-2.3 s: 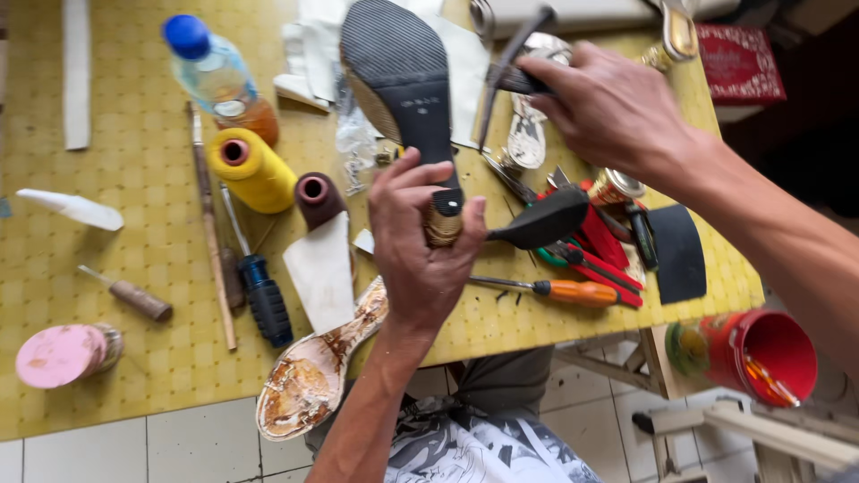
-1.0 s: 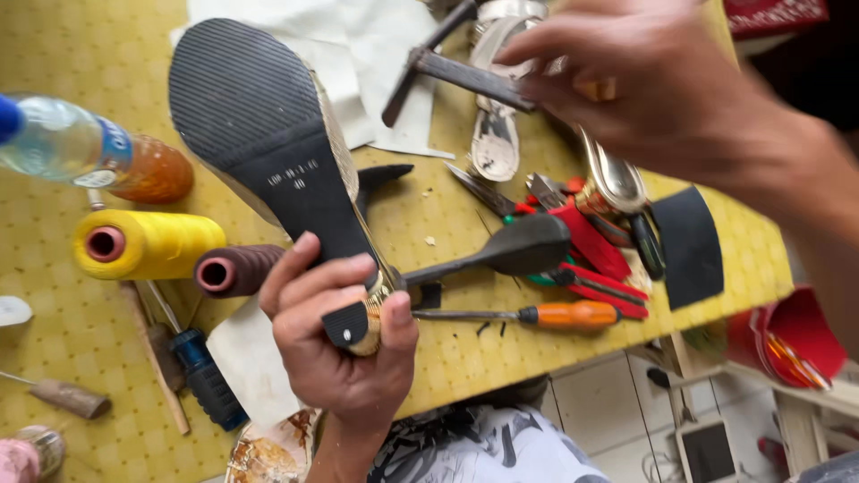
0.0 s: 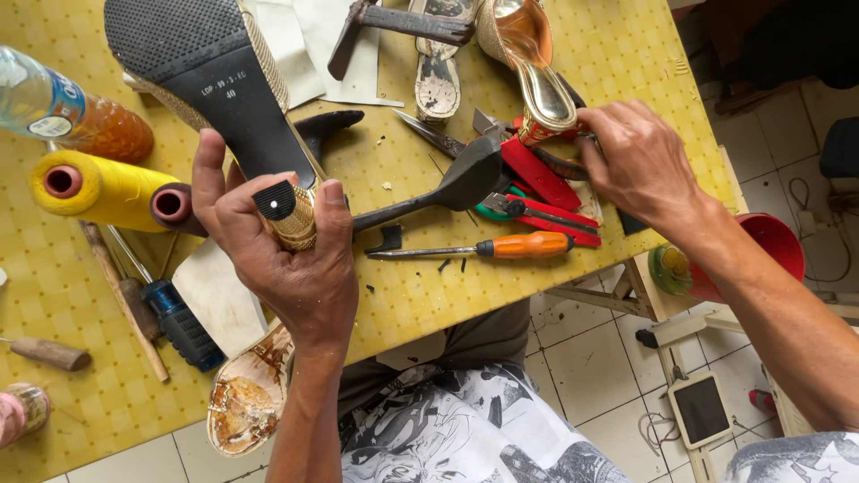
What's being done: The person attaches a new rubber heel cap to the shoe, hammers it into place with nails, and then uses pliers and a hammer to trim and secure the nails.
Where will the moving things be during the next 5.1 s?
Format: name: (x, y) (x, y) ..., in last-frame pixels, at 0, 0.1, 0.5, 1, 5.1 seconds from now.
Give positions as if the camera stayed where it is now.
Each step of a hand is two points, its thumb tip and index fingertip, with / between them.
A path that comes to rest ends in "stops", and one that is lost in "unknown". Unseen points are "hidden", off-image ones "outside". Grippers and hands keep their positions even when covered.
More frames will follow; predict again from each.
orange-handled cutting pliers: (507, 130) (507, 130) (507, 130) (522, 131) (507, 370)
gold sandal with orange insole: (526, 60) (527, 60) (536, 10) (490, 27) (490, 27)
right hand: (582, 148)/(581, 124) (540, 170)/(572, 104) (538, 89)/(560, 39) (561, 178)/(552, 140) (505, 413)/(495, 382)

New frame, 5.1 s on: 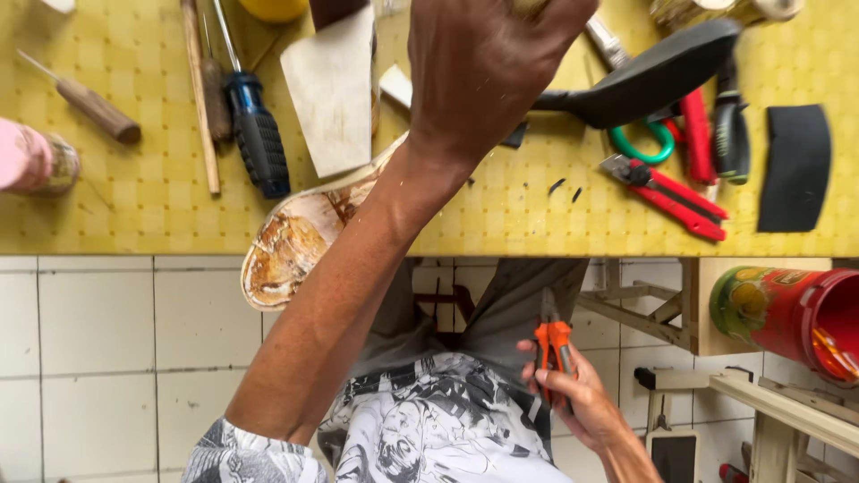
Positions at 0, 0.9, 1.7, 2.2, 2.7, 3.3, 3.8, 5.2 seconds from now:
orange-handled cutting pliers: (552, 342) (669, 237) outside outside outside outside outside outside
right hand: (539, 384)/(532, 350) (662, 302)/(683, 239) (760, 105)/(774, 76) (787, 58)/(773, 9) (798, 31)/outside (793, 20)/outside (820, 16)/outside outside

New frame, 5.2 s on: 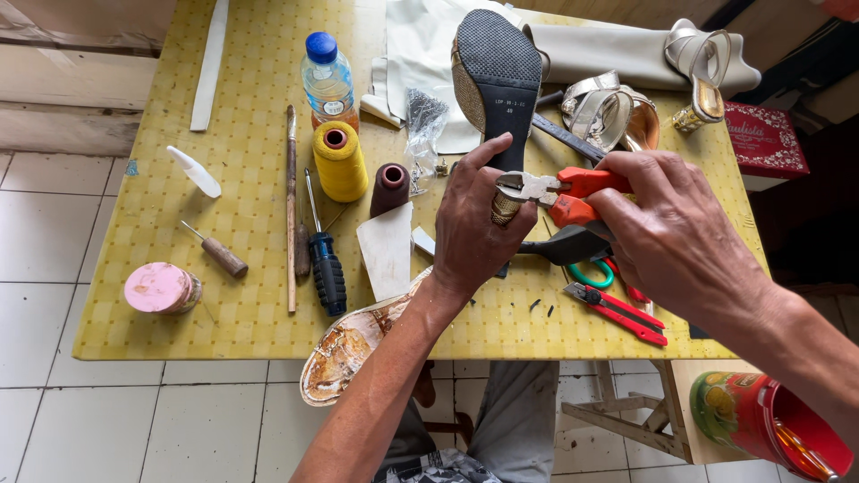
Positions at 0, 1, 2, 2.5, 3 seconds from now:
orange-handled cutting pliers: (566, 195) (567, 190) (567, 320) (529, 298) (544, 305)
left hand: (526, 207)/(516, 196) (528, 201)/(514, 190) (543, 214)/(525, 207) (545, 216)/(529, 207) (539, 199)/(520, 196)
right hand: (598, 227)/(596, 203) (601, 225)/(587, 184) (563, 351)/(579, 310) (527, 331)/(544, 290) (574, 324)/(584, 296)

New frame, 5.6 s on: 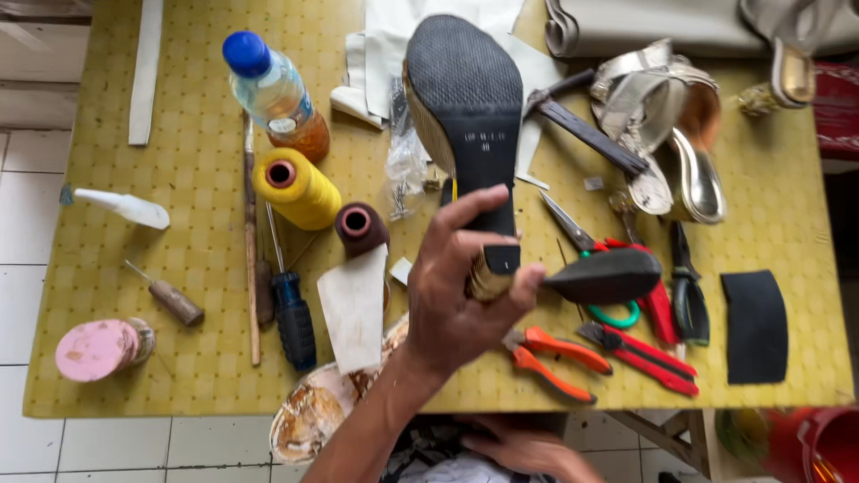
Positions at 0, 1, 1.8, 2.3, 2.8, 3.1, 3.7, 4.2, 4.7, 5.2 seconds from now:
black-soled shoe with gold heel: (476, 141) (475, 145) (475, 139) (475, 138) (474, 144) (469, 142) (478, 148) (487, 157) (486, 153) (476, 154)
metal cobbler's hammer: (582, 130) (602, 58) (679, 251) (677, 244) (674, 272) (814, 79) (708, 218) (690, 317) (684, 252) (645, 274)
left hand: (539, 273)/(510, 250) (534, 283)/(509, 263) (529, 287)/(510, 268) (535, 285)/(506, 269) (535, 287)/(502, 274) (531, 285)/(502, 266) (536, 291)/(500, 281) (534, 298)/(498, 289) stops

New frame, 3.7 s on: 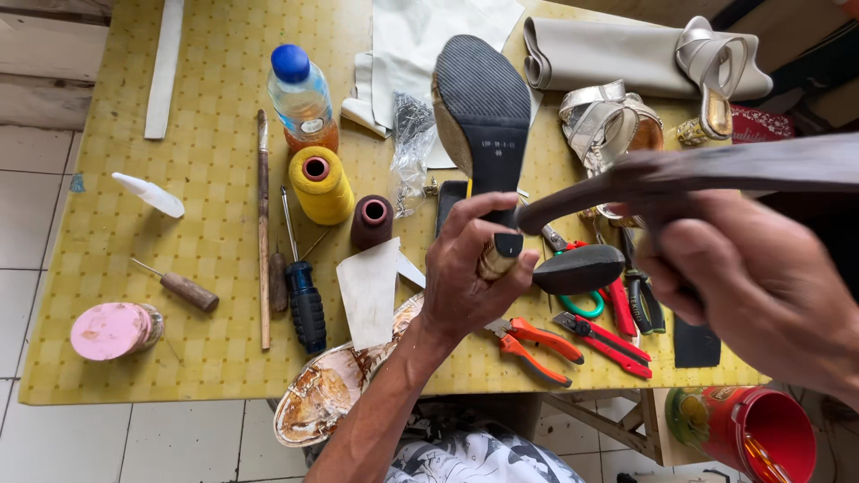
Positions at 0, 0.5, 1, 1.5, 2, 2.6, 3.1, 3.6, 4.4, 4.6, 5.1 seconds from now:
metal cobbler's hammer: (664, 181) (655, 233) (645, 223) (625, 220) (666, 201) (574, 190) (567, 205) (608, 204) stops
left hand: (533, 260)/(505, 252) (531, 266)/(504, 257) (533, 263)/(502, 255) (531, 264)/(500, 256) (535, 261)/(504, 250) (538, 255)/(515, 238) (539, 258)/(526, 257) (546, 276)/(535, 262) (549, 266)/(509, 249) stops
right hand: (680, 235)/(647, 253) (658, 265)/(636, 291) (629, 279)/(638, 302) (625, 261)/(630, 271) (662, 248)/(654, 270) (573, 211)/(573, 185) (568, 218)/(569, 190) (472, 199)/(451, 185) (397, 218)/(412, 210) (397, 214)/(408, 211) (429, 205)/(431, 200)

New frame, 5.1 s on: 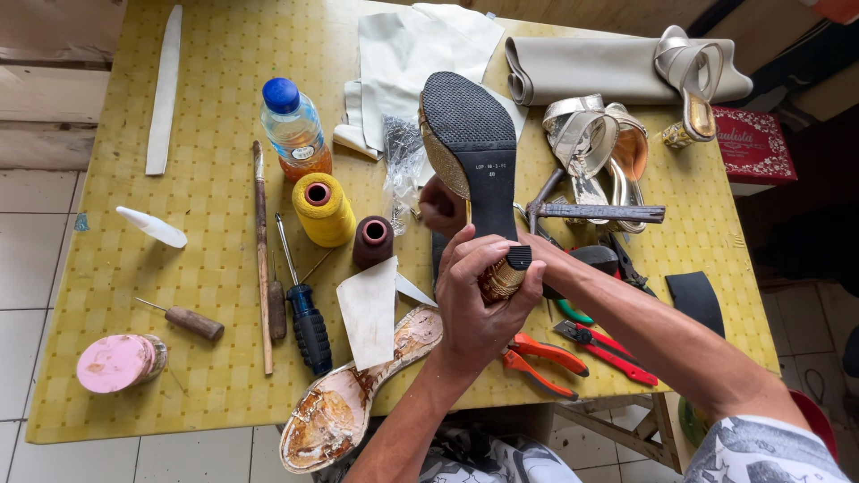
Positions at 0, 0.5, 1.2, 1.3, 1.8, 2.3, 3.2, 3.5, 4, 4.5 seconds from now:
metal cobbler's hammer: (591, 212) (591, 212) (591, 212) (591, 212) (591, 212) (591, 212) (591, 212) (591, 212) (591, 212) (564, 181)
left hand: (544, 273)/(503, 255) (545, 273)/(506, 260) (551, 276)/(509, 271) (552, 276)/(509, 271) (553, 278)/(510, 273) (555, 279)/(512, 274) (531, 301)/(507, 267) (539, 260)/(529, 243) (528, 255)/(532, 255) (524, 254)/(524, 256)
right hand: (426, 222)/(428, 217) (551, 222)/(541, 202) (550, 246)/(543, 232) (550, 246)/(543, 232) (542, 255)/(538, 244) (542, 254)/(537, 247) (519, 287)/(530, 232) (538, 271)/(536, 239) (572, 249)/(582, 196) (579, 204)/(571, 193)

